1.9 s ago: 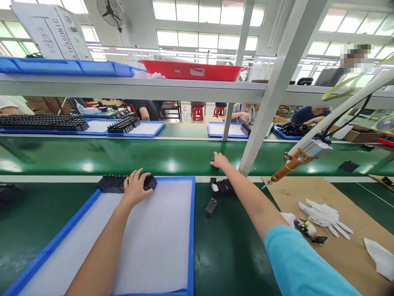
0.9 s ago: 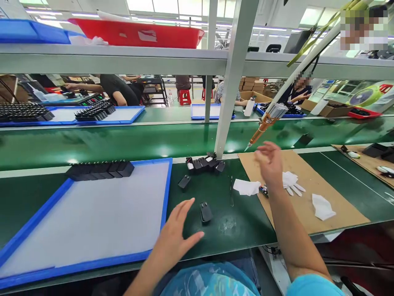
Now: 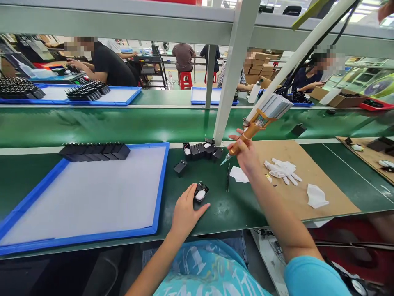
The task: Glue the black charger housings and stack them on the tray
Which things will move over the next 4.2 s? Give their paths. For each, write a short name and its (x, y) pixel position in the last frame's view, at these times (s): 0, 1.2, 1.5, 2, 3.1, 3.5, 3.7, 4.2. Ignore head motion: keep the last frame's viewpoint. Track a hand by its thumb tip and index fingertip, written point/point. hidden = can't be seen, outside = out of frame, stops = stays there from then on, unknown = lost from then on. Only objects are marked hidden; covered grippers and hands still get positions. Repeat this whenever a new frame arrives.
black charger housing: (200, 193) (194, 201) (197, 200) (195, 198) (182, 194) (187, 199) (190, 200) (195, 203)
gold glue dispenser: (255, 128) (248, 151) (242, 154) (247, 149) (260, 117) stops
black tweezers: (228, 178) (228, 178) (228, 178) (228, 178) (228, 178) (220, 179) (223, 183) (217, 200)
left hand: (205, 201)/(198, 184) (198, 203)/(194, 194) (202, 202)/(198, 191) (198, 200)/(195, 189) (177, 185)/(191, 184) (193, 199)/(190, 187) (194, 202)/(192, 188) (194, 205)/(196, 189)
right hand: (237, 139)/(236, 131) (238, 167)/(221, 156) (232, 172)/(213, 163) (245, 171)/(224, 154) (236, 162)/(239, 150) (230, 177)/(224, 178) (224, 185)/(220, 183) (211, 208)/(209, 201)

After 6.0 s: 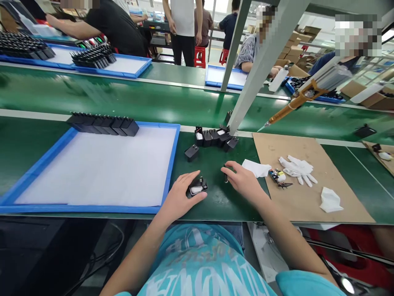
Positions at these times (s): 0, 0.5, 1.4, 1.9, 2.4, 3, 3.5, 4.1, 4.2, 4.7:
black charger housing: (197, 188) (203, 188) (185, 186) (150, 162) (128, 123) (137, 123) (140, 126) stops
black charger housing: (228, 118) (228, 118) (228, 118) (228, 118) (183, 109) (209, 163) (209, 170) (199, 182) (198, 184) (197, 187)
gold glue dispenser: (297, 102) (297, 102) (297, 102) (297, 102) (297, 102) (297, 102) (297, 102) (287, 111) (283, 116) (293, 145)
left hand: (203, 190)/(201, 171) (207, 187)/(208, 182) (180, 169)/(190, 169) (159, 159)/(158, 149) (143, 124)/(141, 112) (160, 128)/(159, 116) (214, 184)/(212, 158) (208, 185)/(209, 173) (206, 185)/(208, 176) (202, 190)/(200, 176)
right hand: (230, 174)/(222, 170) (229, 176)/(223, 173) (234, 168)/(226, 164) (205, 119)/(202, 111) (183, 113)/(186, 111) (207, 170)/(204, 158) (288, 124)/(309, 114) (264, 127)/(268, 118) (257, 132)/(260, 121) (252, 158)/(251, 141)

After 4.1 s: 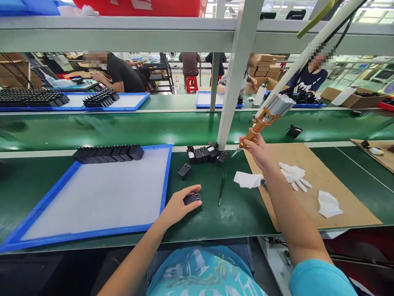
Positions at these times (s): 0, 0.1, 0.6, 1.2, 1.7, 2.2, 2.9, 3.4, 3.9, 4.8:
black charger housing: (192, 199) (192, 201) (191, 205) (194, 206) (194, 209) (196, 208) (198, 201) (196, 200) (194, 200) (196, 203)
gold glue dispenser: (259, 126) (253, 131) (248, 158) (242, 163) (239, 163) (226, 165) (224, 161) (263, 140) (254, 118) (254, 118)
black tweezers: (222, 189) (222, 189) (222, 189) (222, 189) (222, 189) (222, 189) (222, 189) (222, 189) (216, 193) (219, 198)
left hand: (200, 202)/(202, 189) (198, 202)/(201, 192) (196, 207)/(193, 193) (197, 210)/(193, 198) (198, 212)/(195, 200) (200, 210)/(195, 198) (201, 205)/(198, 191) (200, 203)/(196, 193) (194, 201)/(194, 190) (195, 203)/(197, 191)
right hand: (245, 140)/(247, 132) (238, 146)/(239, 136) (227, 171)/(227, 156) (235, 178)/(222, 165) (238, 178)/(223, 171) (235, 180)/(219, 162) (243, 178)/(223, 159) (246, 159)/(255, 148) (225, 192)/(218, 189) (213, 206)/(209, 201)

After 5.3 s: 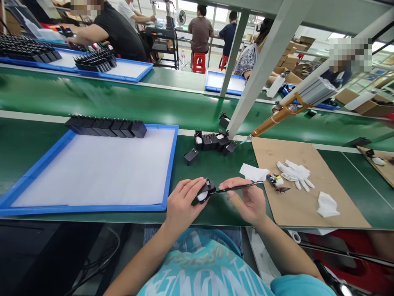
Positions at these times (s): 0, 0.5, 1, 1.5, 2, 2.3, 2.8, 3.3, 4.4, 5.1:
black charger housing: (205, 192) (198, 195) (201, 192) (200, 192) (202, 195) (201, 196) (188, 190) (167, 193) (148, 130) (148, 130)
black charger housing: (224, 121) (224, 121) (205, 111) (191, 108) (217, 166) stops
black charger housing: (191, 155) (191, 155) (191, 155) (191, 155) (191, 155) (191, 155) (191, 155) (191, 155) (187, 161) (195, 188)
gold glue dispenser: (284, 113) (284, 113) (284, 113) (284, 113) (284, 113) (284, 113) (284, 113) (300, 107) (348, 134) (291, 151)
black tweezers: (236, 187) (227, 169) (230, 172) stops
left hand: (204, 193)/(208, 181) (201, 198)/(201, 186) (202, 192)/(209, 183) (197, 187)/(205, 174) (205, 195)/(210, 188) (205, 193)/(212, 189) (189, 181)/(191, 175) (155, 181)/(168, 173) (190, 167)/(192, 159) (199, 193)/(194, 177)
right hand: (228, 192)/(226, 186) (226, 173)/(222, 169) (208, 122)/(209, 114) (194, 117)/(194, 105) (212, 169)/(211, 152) (281, 149)/(290, 137) (272, 128)/(295, 116) (278, 121)/(296, 106) (256, 155)/(265, 138) (251, 162)/(240, 154)

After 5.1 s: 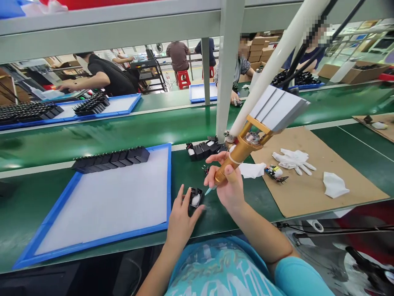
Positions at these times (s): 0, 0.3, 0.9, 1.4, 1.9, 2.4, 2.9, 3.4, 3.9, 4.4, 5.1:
black charger housing: (196, 199) (198, 200) (197, 203) (200, 201) (200, 198) (201, 200) (202, 200) (197, 201) (189, 202) (167, 175) (150, 152)
gold glue dispenser: (243, 150) (243, 153) (238, 159) (229, 161) (234, 159) (262, 152) (266, 148) (270, 147) (236, 151) (235, 135) (267, 125)
left hand: (200, 203)/(193, 188) (203, 201)/(198, 191) (203, 204)/(197, 194) (206, 200)/(202, 191) (205, 201)/(201, 187) (205, 199)/(206, 184) (208, 198)/(209, 191) (207, 196)/(206, 186) (181, 186)/(188, 185) (165, 169)/(164, 162) (184, 136)/(178, 129)
right hand: (226, 164)/(219, 159) (231, 166)/(221, 157) (231, 168)/(221, 156) (222, 173)/(212, 168) (247, 166)/(228, 154) (257, 165)/(240, 153) (258, 165)/(242, 154) (260, 163)/(245, 153) (259, 160)/(249, 154) (262, 159)/(252, 152) (259, 162)/(252, 153)

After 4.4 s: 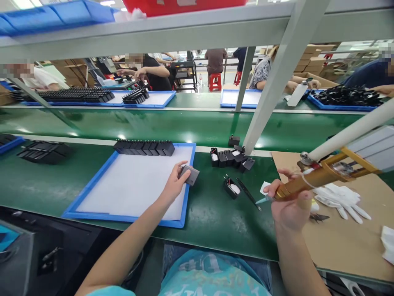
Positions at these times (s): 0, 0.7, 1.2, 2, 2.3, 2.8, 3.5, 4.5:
black charger housing: (189, 174) (176, 148) stops
black charger housing: (234, 141) (234, 141) (223, 138) (217, 220) (216, 224) (218, 221) (220, 226) (223, 218)
gold glue dispenser: (326, 173) (317, 178) (316, 179) (314, 179) (310, 179) (293, 181) stops
left hand: (189, 169)/(188, 161) (210, 139)/(205, 131) (215, 145)/(212, 132) (212, 203)/(216, 196) (214, 221)/(212, 199) (218, 222)/(212, 206) (219, 221)/(216, 205) (222, 217)/(222, 203)
right hand: (308, 190)/(292, 177) (302, 192)/(293, 179) (302, 194)/(293, 180) (292, 194)/(287, 181) (288, 197)/(281, 182) (271, 198)/(262, 180) (279, 202)/(258, 181) (291, 207)/(262, 181)

